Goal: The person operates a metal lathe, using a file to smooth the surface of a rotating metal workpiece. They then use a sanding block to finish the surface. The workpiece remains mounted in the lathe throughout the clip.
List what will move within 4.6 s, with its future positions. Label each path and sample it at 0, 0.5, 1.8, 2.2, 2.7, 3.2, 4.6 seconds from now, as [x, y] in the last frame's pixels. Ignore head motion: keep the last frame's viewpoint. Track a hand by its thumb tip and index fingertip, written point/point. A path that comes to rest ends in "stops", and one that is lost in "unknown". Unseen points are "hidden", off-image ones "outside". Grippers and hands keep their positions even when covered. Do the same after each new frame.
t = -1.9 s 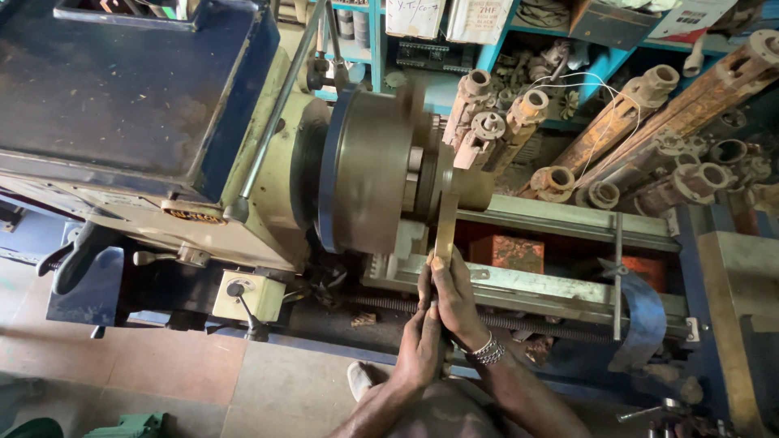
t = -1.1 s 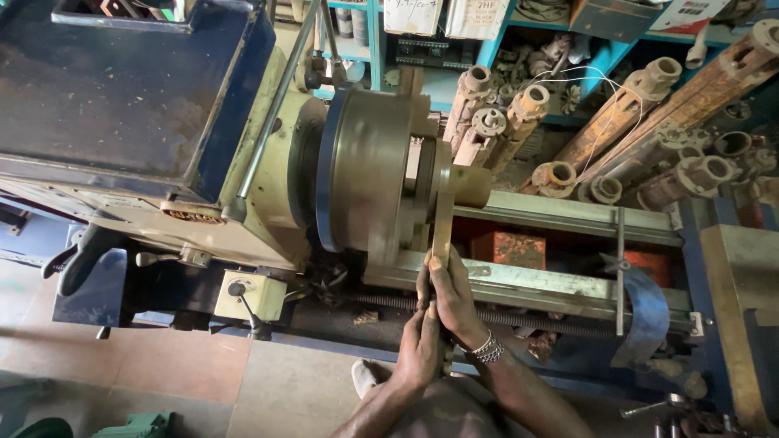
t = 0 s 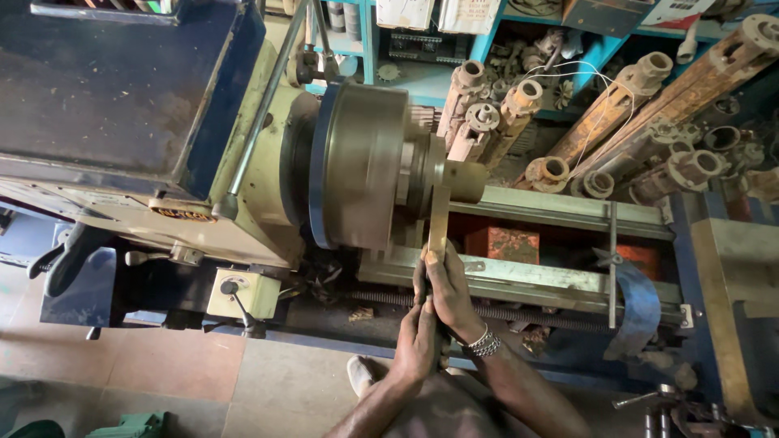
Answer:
flat file with grey handle: [436, 248] [445, 256] [583, 268] stops
narrow flat sanding block: hidden hidden [441, 268] [470, 267] [440, 239] [438, 240] [431, 256]
right hand: [431, 253]/[423, 259] [440, 250]/[435, 257] [437, 272]/[439, 257] [464, 261]/[465, 264] [437, 227]/[433, 240] [435, 226]/[434, 240] [431, 241]/[421, 250]

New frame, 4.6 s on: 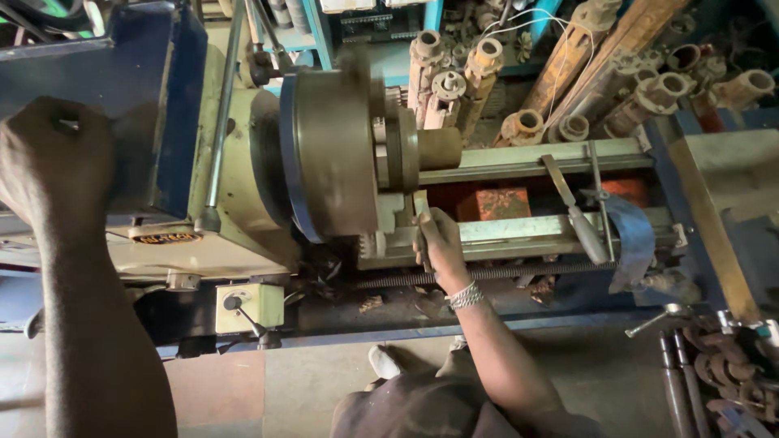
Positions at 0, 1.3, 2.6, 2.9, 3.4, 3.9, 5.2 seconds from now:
narrow flat sanding block: [425, 229] [433, 193] [422, 201] [421, 200] [419, 201] [438, 203] [424, 204]
right hand: [421, 214]/[415, 225] [436, 184]/[426, 209] [420, 195]/[426, 209] [420, 194]/[426, 208] [419, 195]/[428, 211] [436, 183]/[437, 199] [422, 187]/[417, 212]

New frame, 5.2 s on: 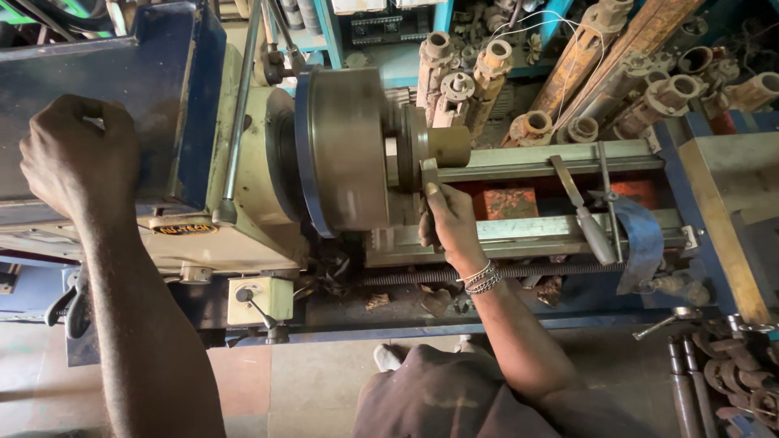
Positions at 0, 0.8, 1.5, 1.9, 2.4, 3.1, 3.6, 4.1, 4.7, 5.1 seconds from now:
narrow flat sanding block: [432, 202] [434, 202] [437, 195] [435, 203] [437, 200] [438, 200] [435, 200] [432, 224] [428, 205] [430, 203]
right hand: [430, 185]/[425, 209] [431, 181]/[426, 208] [437, 165]/[439, 182] [432, 164]/[437, 182] [435, 158]/[438, 177] [435, 157]/[440, 177] [433, 160]/[435, 175] [430, 186]/[427, 186] [429, 169]/[432, 174] [430, 165]/[436, 177]

